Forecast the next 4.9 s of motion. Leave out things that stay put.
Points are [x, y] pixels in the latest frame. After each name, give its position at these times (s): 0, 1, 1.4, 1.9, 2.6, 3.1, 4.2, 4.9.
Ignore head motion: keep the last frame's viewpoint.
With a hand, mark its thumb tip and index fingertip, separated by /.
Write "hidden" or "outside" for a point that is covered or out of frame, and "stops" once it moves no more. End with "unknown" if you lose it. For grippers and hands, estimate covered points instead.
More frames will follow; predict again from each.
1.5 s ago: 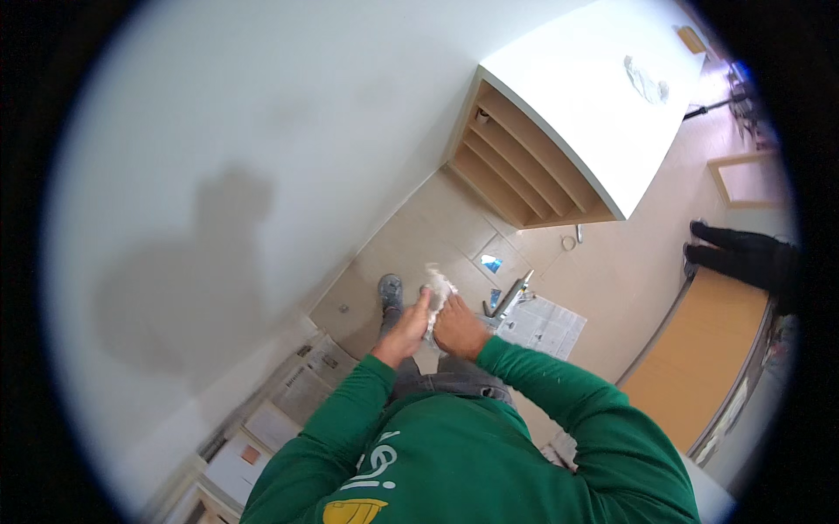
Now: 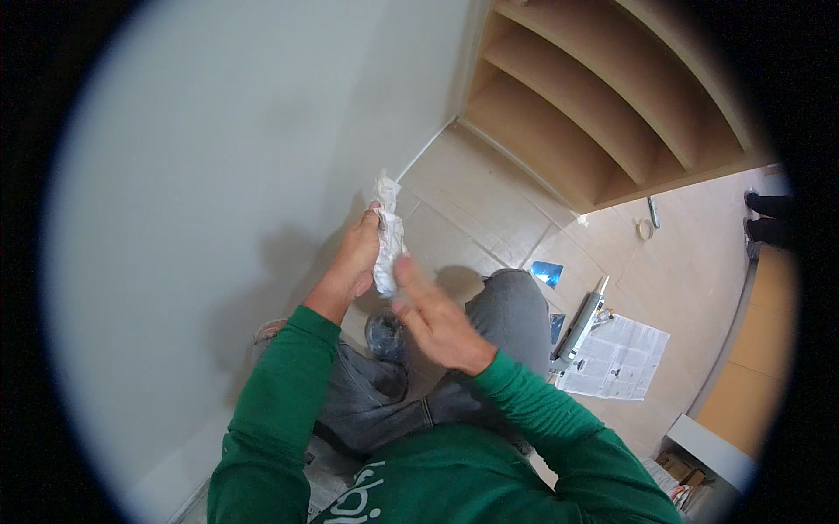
white cloth rag: [388, 238] [432, 262] [420, 267] [434, 217] [423, 213] [523, 240] [574, 279] [574, 279]
left hand: [374, 207]/[398, 213] [426, 232]/[442, 244] [419, 248]/[426, 255] [427, 194]/[443, 202] [418, 219]/[420, 209] [460, 233]/[452, 232] [411, 267]/[405, 265] [496, 179]/[484, 170]
right hand: [399, 305]/[403, 266] [427, 284]/[429, 255] [421, 306]/[419, 275] [413, 299]/[433, 247] [442, 240]/[448, 214] [546, 249]/[538, 236] [536, 406]/[538, 384] unknown

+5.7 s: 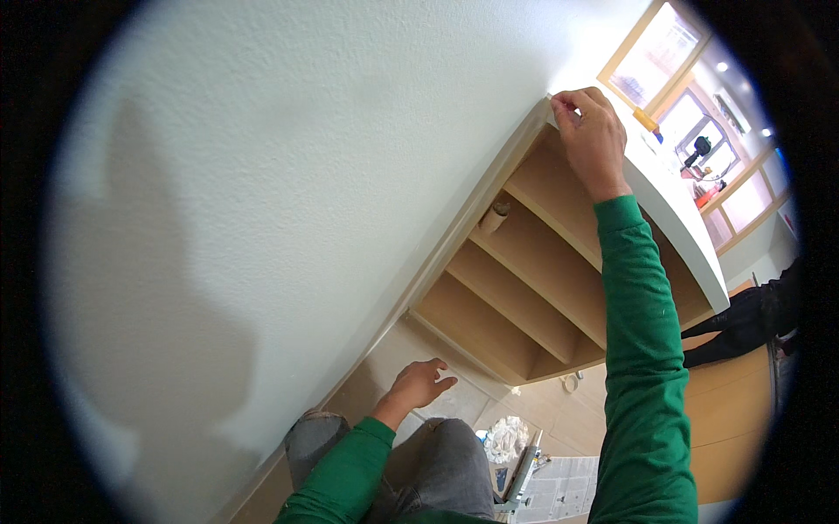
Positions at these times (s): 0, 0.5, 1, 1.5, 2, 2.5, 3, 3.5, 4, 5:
masking tape strip: [475, 216] [467, 221] [470, 224] [480, 238] [438, 302] [401, 348] [392, 371] [390, 383] [388, 416] [431, 413]
left hand: [454, 381]/[442, 368] [455, 382]/[442, 369] [455, 383]/[443, 369] [455, 383]/[440, 370] [398, 377]/[392, 374] [381, 392]/[401, 380] [363, 435]/[380, 431] [363, 451]/[377, 449] [373, 462]/[387, 457] [454, 441]/[447, 438]
right hand: [559, 103]/[560, 102] [548, 145]/[551, 143] [525, 211]/[529, 206] [483, 301]/[484, 292] [420, 415]/[419, 407] [393, 477]/[394, 471] [401, 499]/[399, 495] [421, 488]/[415, 487] [465, 477]/[455, 478] [516, 453]/[508, 441]

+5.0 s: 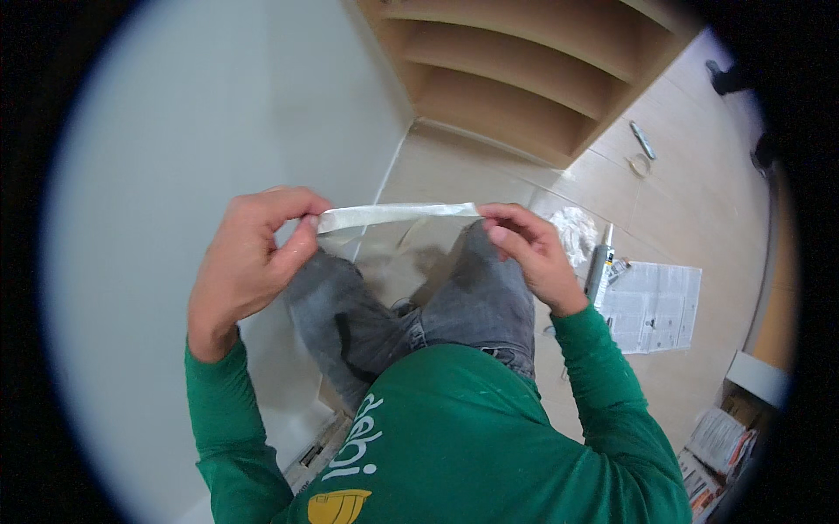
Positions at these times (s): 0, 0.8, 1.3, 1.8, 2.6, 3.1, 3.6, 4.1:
masking tape strip: [397, 212] [435, 141] [689, 295] [665, 299] [645, 317] stops
right hand: [487, 238]/[477, 221] [546, 270]/[531, 255] [705, 310]/[707, 300] [723, 343]/[718, 337] [670, 321]/[668, 324] [678, 321]/[678, 327] [694, 357]/[704, 353] [544, 333]/[556, 315]

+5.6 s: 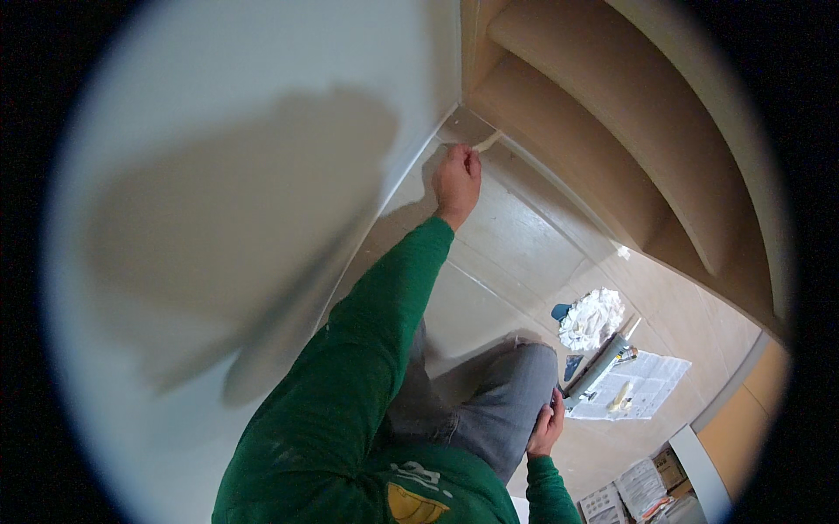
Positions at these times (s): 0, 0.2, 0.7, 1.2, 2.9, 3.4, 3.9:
masking tape strip: [535, 162] [531, 160] [570, 235] [588, 295] [752, 348] hidden hidden
left hand: [475, 152]/[470, 151] [483, 193]/[477, 190] [528, 320]/[527, 315] [558, 390]/[558, 387] [421, 360]/[432, 339] [423, 353]/[434, 333] [472, 359]/[483, 338]
right hand: [547, 406]/[556, 390] [547, 404]/[555, 388] [560, 337]/[551, 332] [571, 372]/[558, 379] [751, 440]/[745, 442] unknown

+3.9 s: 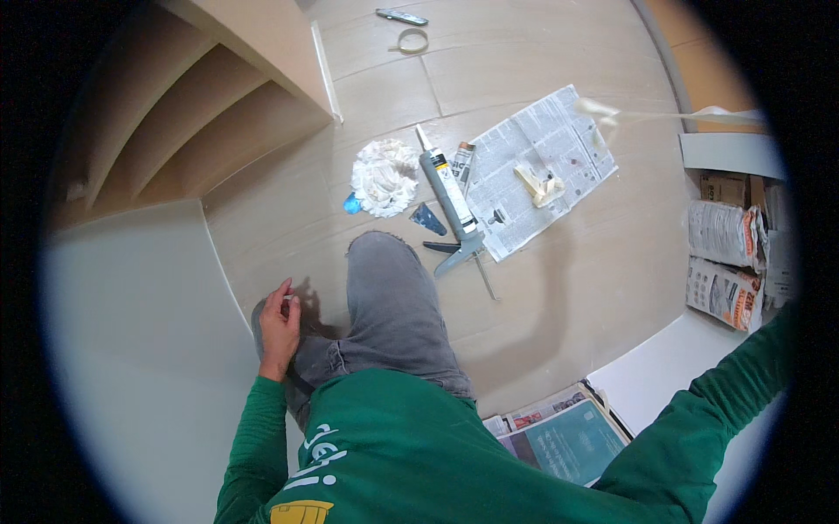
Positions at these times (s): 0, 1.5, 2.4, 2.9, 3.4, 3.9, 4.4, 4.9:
masking tape strip: hidden [527, 206] [531, 211] [510, 191] stops
masking tape strip: [326, 72] [326, 72] [326, 72] [326, 72] [326, 61] [325, 44] outside outside
left hand: [297, 300]/[291, 281] [294, 330]/[285, 312] [298, 325]/[288, 307] [332, 194]/[308, 167] [343, 200]/[317, 170] [344, 203]/[317, 175] stops

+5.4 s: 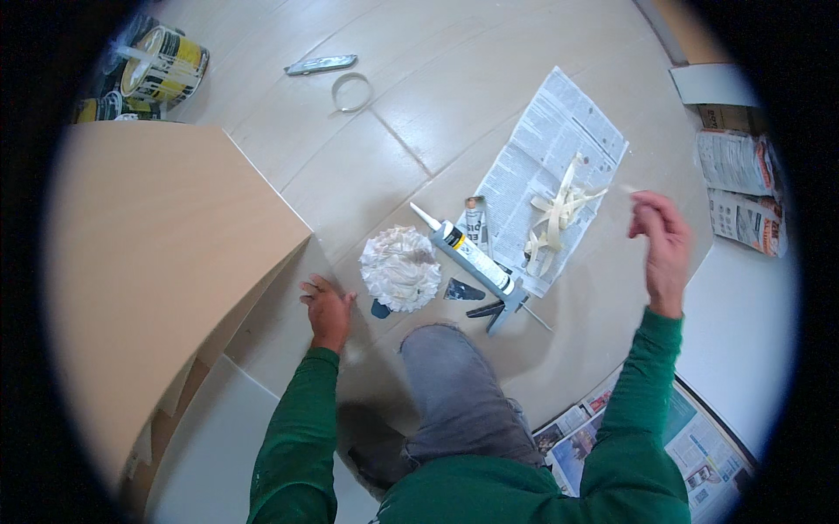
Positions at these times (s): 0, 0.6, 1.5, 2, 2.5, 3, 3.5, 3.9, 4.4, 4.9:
masking tape strip: [596, 193] [579, 217] [506, 241] [455, 254] [478, 253] [506, 221] [505, 224] [505, 224] [505, 224] hidden
left hand: [352, 297]/[311, 277] [351, 290]/[308, 270] [354, 291]/[319, 270] [378, 281]/[366, 250] [375, 280]/[366, 248] [372, 275]/[364, 245] [378, 276]/[368, 245] [376, 281]/[365, 250] [378, 280]/[368, 247] [384, 281]/[375, 250]
right hand: [644, 206]/[637, 194] [588, 232]/[584, 219] [444, 282]/[434, 256] [462, 282]/[457, 264] [450, 289]/[448, 271] [553, 225]/[554, 211] [602, 206]/[610, 184] unknown

